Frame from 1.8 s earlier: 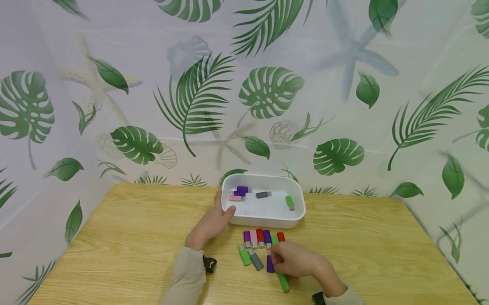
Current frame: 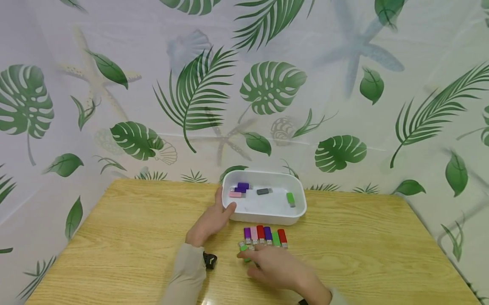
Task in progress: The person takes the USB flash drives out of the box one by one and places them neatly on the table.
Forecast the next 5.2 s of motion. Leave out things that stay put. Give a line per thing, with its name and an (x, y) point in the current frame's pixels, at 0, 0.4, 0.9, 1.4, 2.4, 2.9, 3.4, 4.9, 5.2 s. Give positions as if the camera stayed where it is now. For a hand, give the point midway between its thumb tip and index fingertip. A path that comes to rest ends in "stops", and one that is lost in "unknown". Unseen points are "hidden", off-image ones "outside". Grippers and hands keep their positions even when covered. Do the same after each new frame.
green USB flash drive: (244, 250) (244, 251) (245, 250) (244, 249) (247, 256) (253, 258) stops
gray USB flash drive: (255, 255) (255, 255) (255, 255) (255, 255) (258, 260) (259, 262) (260, 258) (265, 259) (265, 259)
right hand: (250, 257) (243, 267) (249, 263) (250, 257) (251, 260) (258, 256) (265, 255) (278, 221) (281, 208)

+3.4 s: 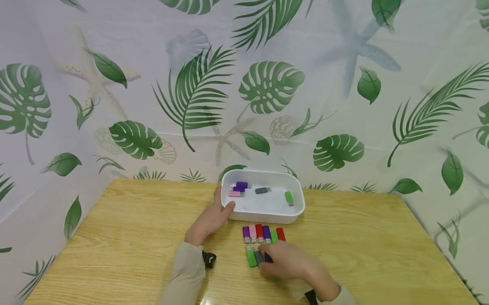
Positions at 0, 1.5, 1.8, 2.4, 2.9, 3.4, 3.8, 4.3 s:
right hand: (264, 253) (277, 220) (280, 207) (268, 192) (270, 195) stops

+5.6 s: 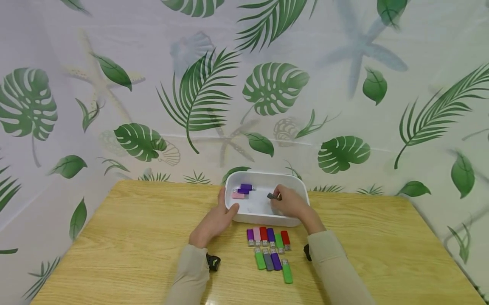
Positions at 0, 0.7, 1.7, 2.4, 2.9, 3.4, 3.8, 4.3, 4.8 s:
gray USB flash drive: (274, 197) (281, 203) (231, 270) (229, 275) (229, 274) (230, 271) (234, 271) (237, 276) (241, 273)
right hand: (279, 197) (284, 202) (240, 260) (235, 264) (237, 262) (241, 268) (243, 267) (242, 274) (247, 271)

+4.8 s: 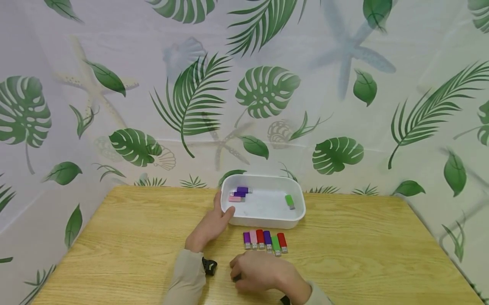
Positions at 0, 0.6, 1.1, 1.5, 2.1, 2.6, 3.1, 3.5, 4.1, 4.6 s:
gray USB flash drive: (237, 277) (237, 277) (238, 275) (239, 278) (243, 276) (248, 272) (247, 272) (247, 272) (247, 277) (248, 272)
right hand: (243, 275) (245, 272) (245, 270) (245, 274) (248, 275) (250, 272) (254, 255) (273, 228) (253, 276) (257, 270)

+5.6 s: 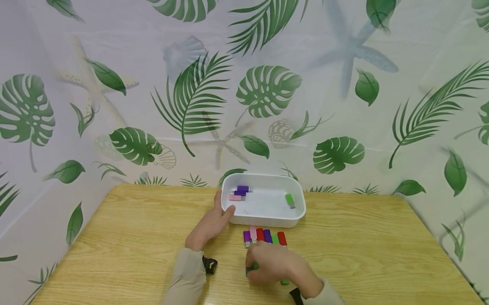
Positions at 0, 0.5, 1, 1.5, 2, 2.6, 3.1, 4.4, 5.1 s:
green USB flash drive: (290, 201) (290, 201) (290, 201) hidden hidden hidden (280, 190) (295, 257) (295, 269)
right hand: (254, 265) (269, 224) (277, 212) (277, 188) (282, 196) (280, 201) (284, 190) (294, 251) (293, 260)

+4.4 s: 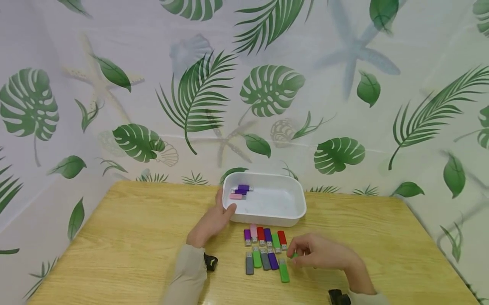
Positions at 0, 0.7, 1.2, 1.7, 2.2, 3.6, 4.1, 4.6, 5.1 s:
green USB flash drive: (295, 255) (295, 268) (290, 267) (289, 268) (289, 270) stops
right hand: (294, 250) (293, 259) (290, 260) (286, 259) (287, 259) (285, 258) (288, 252) (289, 214) (276, 198)

